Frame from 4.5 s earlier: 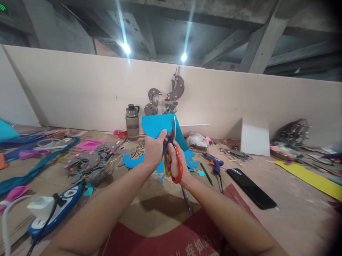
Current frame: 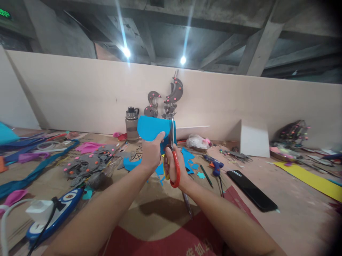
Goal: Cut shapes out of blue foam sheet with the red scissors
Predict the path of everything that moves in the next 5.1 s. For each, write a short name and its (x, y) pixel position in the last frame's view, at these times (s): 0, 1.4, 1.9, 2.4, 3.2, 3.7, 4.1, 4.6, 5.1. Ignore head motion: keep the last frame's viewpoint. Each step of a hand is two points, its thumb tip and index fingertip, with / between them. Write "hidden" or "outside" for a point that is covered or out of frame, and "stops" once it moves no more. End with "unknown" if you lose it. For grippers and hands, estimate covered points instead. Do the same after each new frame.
red and yellow scissors: (173, 152) (175, 152) (174, 152) (171, 152) (160, 169) stops
small rounded blue foam piece: hidden hidden hidden (153, 128) (131, 139) (141, 150) stops
right hand: (165, 147)/(167, 154) (167, 145)/(170, 152) (166, 146)/(169, 153) (167, 146)/(167, 156) (159, 157)/(153, 168) (158, 162)/(157, 167) (155, 163)/(156, 168) stops

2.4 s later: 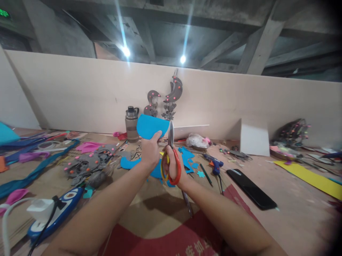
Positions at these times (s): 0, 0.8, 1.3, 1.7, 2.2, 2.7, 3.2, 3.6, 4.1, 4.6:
red and yellow scissors: (171, 151) (160, 168) (163, 168) (161, 169) (161, 168) (161, 168) (169, 162) (171, 153) (179, 145) (176, 147)
small rounded blue foam piece: (152, 127) (131, 138) (141, 150) (142, 149) (144, 148) (144, 149) (142, 149) (145, 144) (155, 128) hidden
left hand: (161, 130)/(155, 137) (143, 142)/(134, 147) (147, 156)/(141, 160) unknown
right hand: (167, 145)/(166, 155) (158, 157)/(153, 167) (158, 161)/(157, 166) (155, 163)/(156, 167) (154, 164)/(156, 168) (154, 163)/(157, 168) (161, 160)/(163, 160) (161, 157)/(165, 149) (170, 142)/(172, 143) (169, 144)/(171, 148)

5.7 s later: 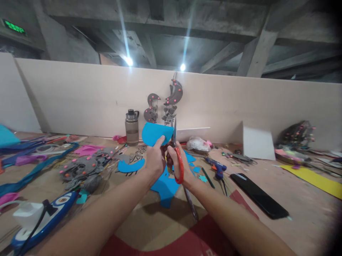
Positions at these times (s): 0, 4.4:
small rounded blue foam piece: (157, 134) (153, 124)
left hand: (166, 136)/(164, 141) (161, 129)/(153, 134)

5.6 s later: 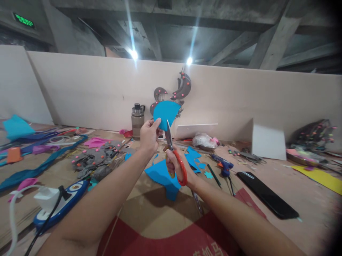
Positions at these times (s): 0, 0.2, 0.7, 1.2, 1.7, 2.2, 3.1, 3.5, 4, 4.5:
small rounded blue foam piece: (166, 113) (166, 114) (166, 115) (167, 115) (168, 115) (168, 115) (171, 117) (170, 117) (171, 120) (171, 121)

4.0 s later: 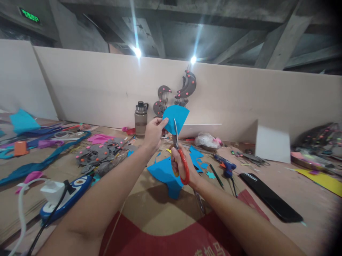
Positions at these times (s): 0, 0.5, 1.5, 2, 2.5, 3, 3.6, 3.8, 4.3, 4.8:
small rounded blue foam piece: (175, 118) (176, 120) (176, 123) (175, 123) (172, 124) (176, 124) stops

